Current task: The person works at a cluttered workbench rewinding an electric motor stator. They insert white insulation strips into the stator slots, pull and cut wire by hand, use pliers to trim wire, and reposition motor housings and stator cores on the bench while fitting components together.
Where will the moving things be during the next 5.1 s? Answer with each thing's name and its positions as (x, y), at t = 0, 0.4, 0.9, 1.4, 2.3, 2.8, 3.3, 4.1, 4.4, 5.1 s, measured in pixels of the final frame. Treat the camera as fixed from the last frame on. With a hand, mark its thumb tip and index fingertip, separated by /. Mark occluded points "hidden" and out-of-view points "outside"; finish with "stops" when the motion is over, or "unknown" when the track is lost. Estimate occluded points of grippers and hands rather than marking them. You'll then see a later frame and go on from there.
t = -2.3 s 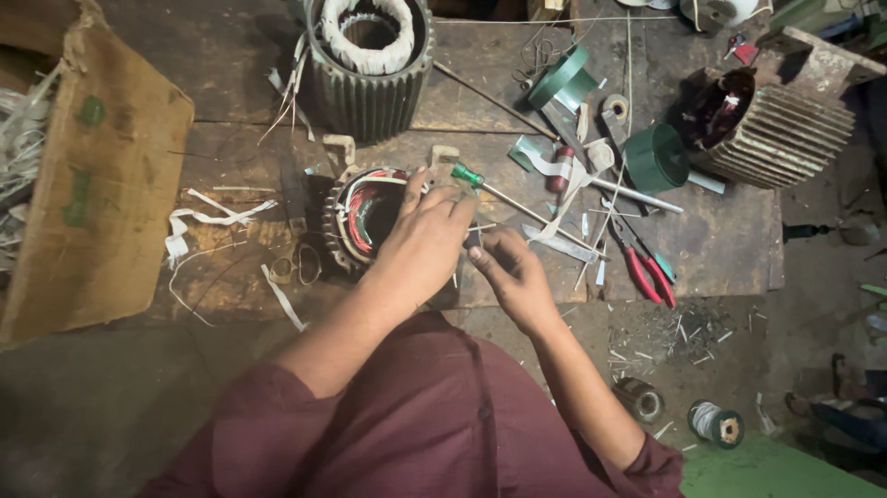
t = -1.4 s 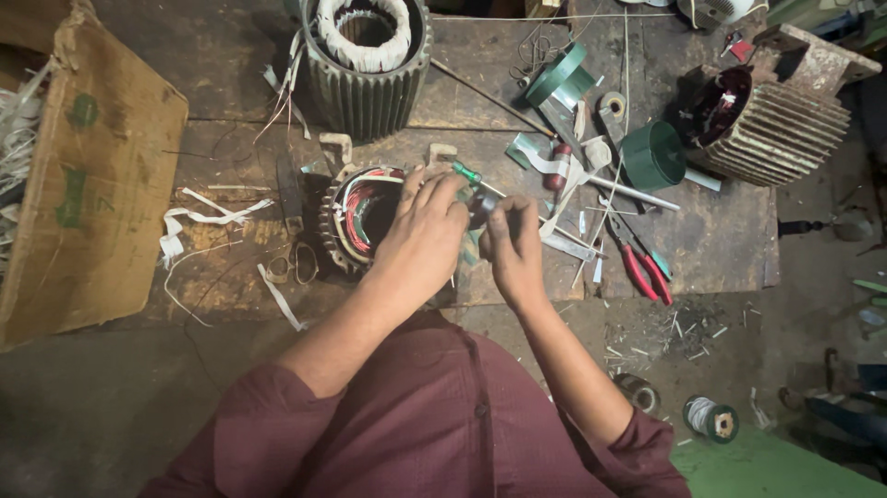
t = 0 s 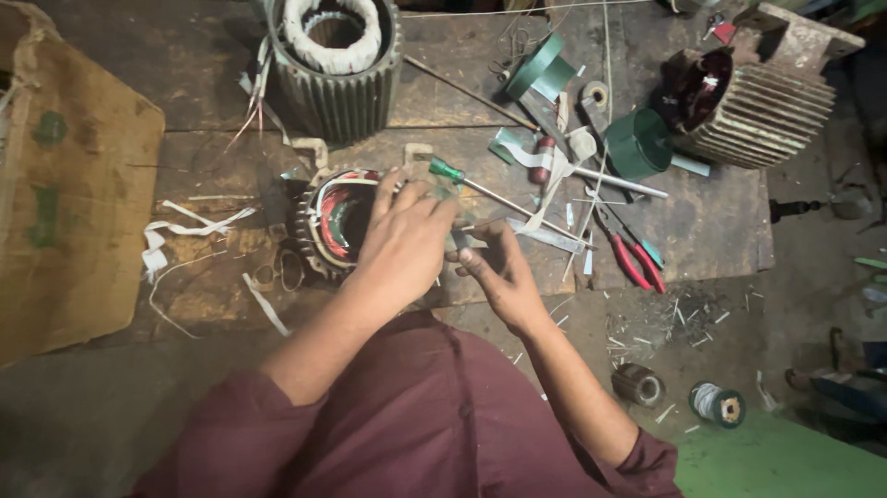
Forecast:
black tape roll: (462, 241) (459, 259) (467, 264) (535, 243) hidden hidden hidden (507, 251) stops
left hand: (445, 226)/(455, 207) (454, 224)/(446, 214) (450, 225)/(443, 215) (456, 246)/(448, 218) (399, 230)/(397, 215) (347, 286)/(329, 261) (330, 191)/(336, 184) (431, 251)/(444, 236) (435, 255)/(456, 240) (421, 218)/(417, 204)
right hand: (464, 255)/(468, 232) (465, 255)/(451, 231) (478, 254)/(458, 247) (524, 258)/(525, 244) (483, 239)/(483, 215) (447, 254)/(456, 202) (481, 249)/(487, 208) (738, 320)/(710, 294) (584, 445)/(615, 422) (481, 246)/(477, 241)

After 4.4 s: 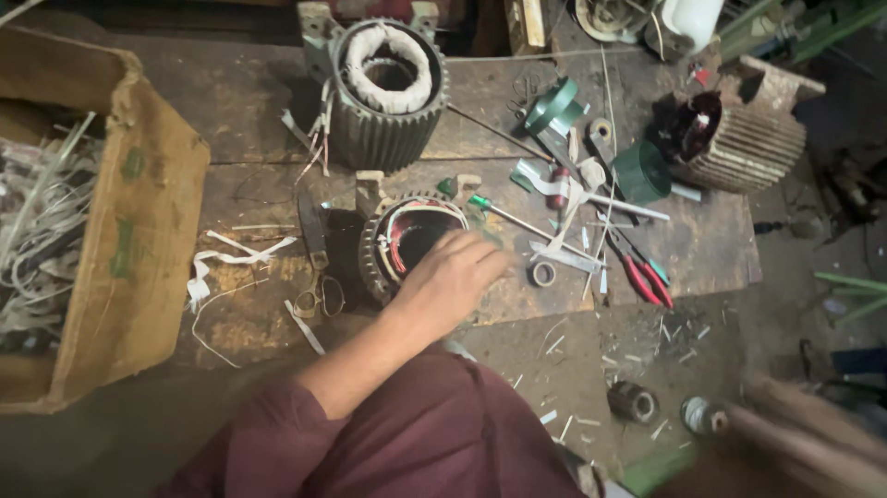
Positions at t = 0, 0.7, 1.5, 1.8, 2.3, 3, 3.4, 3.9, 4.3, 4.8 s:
short thin wire piece: hidden hidden hidden hidden (353, 278) (481, 274) (483, 269) (531, 286) (574, 315) (558, 294)
left hand: (495, 277)/(514, 263) (478, 244)/(477, 231) (325, 222)/(335, 213) (309, 266)/(306, 258) (365, 270)/(354, 258) (450, 294)/(462, 273) (450, 300)/(471, 283) (446, 277)/(465, 254) (564, 324)/(564, 308) (570, 345)/(566, 331)
right hand: (702, 426)/(740, 400) (517, 269)/(512, 264) (564, 268)/(562, 245) (557, 283)/(555, 266) (542, 298)/(543, 283) (492, 274)/(506, 263) (486, 262)/(497, 255) (594, 299)/(576, 311) (584, 313)/(571, 315) (570, 297)/(562, 280)

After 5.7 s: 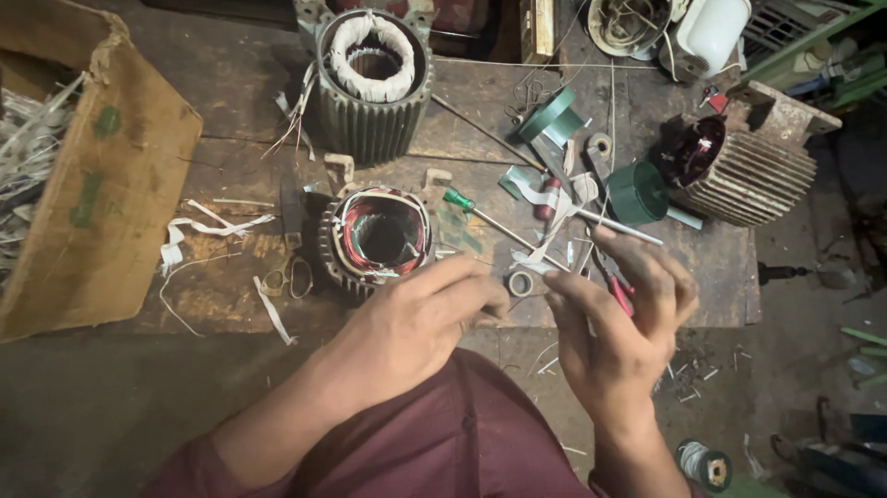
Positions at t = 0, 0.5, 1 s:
left hand: (466, 318)/(498, 307) (481, 294)/(497, 270) (481, 229)/(478, 212)
right hand: (555, 294)/(561, 283) (593, 382)/(574, 405) (546, 278)/(529, 278)

